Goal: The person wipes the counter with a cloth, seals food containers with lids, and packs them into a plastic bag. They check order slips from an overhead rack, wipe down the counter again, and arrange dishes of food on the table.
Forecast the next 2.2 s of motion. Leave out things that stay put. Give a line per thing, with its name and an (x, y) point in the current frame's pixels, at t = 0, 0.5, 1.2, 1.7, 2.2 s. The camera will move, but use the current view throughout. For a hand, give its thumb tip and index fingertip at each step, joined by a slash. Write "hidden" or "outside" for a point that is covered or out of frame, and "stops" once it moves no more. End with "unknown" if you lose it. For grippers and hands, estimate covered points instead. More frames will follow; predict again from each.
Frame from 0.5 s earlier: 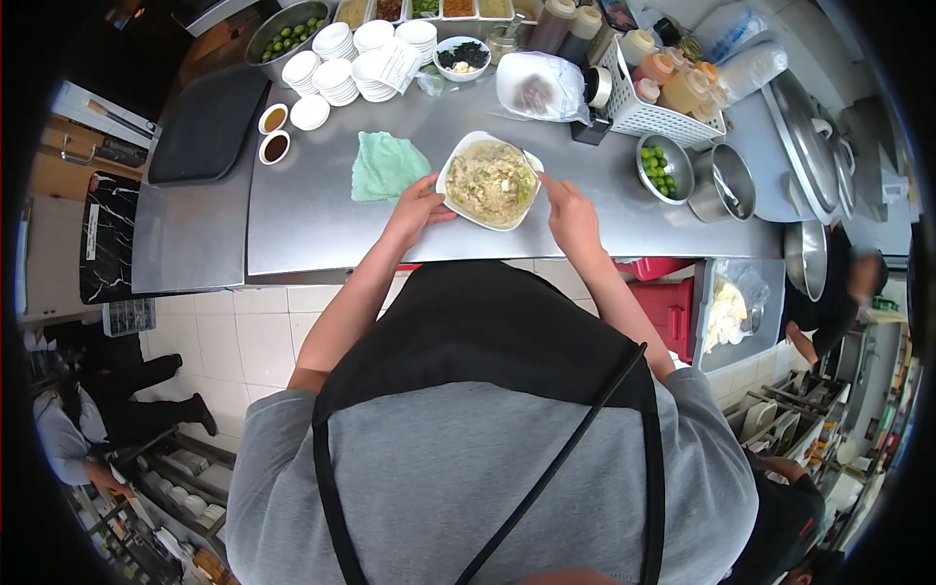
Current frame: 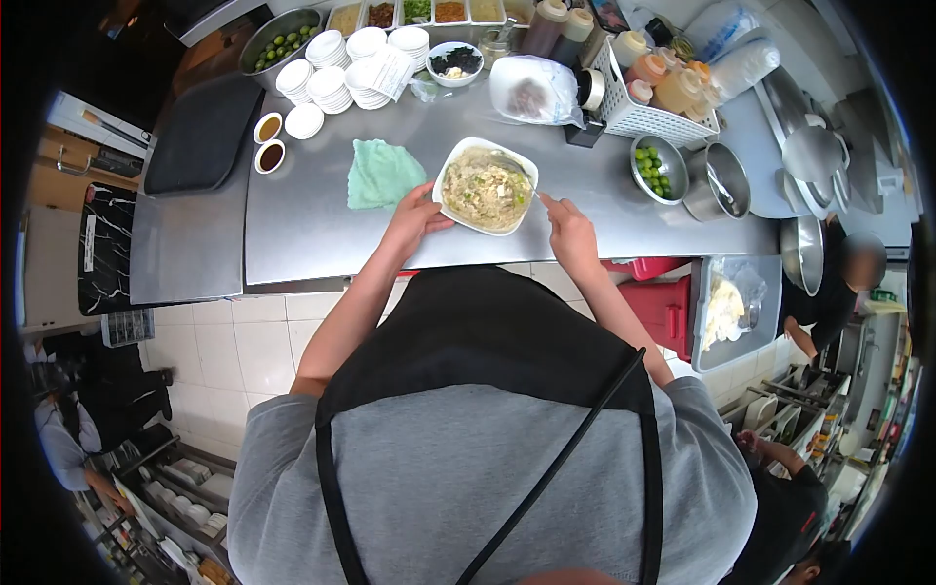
white square bowl of food: (486, 186) (487, 187) (487, 187) (353, 219) (349, 188)
metal spoon: (528, 184) (674, 142) (720, 168) (724, 182) (724, 182)
light green cloth: (383, 174) (383, 174) (383, 174) (382, 166) (572, 168)
left hand: (441, 203)/(438, 184) (443, 202)/(448, 187) (443, 203)/(452, 192) (320, 261)/(326, 241) (322, 229)/(326, 216)
right hand: (560, 217)/(546, 196) (676, 195)/(675, 175) (728, 161)/(729, 158) (396, 182)/(383, 167) (569, 182)/(569, 163)

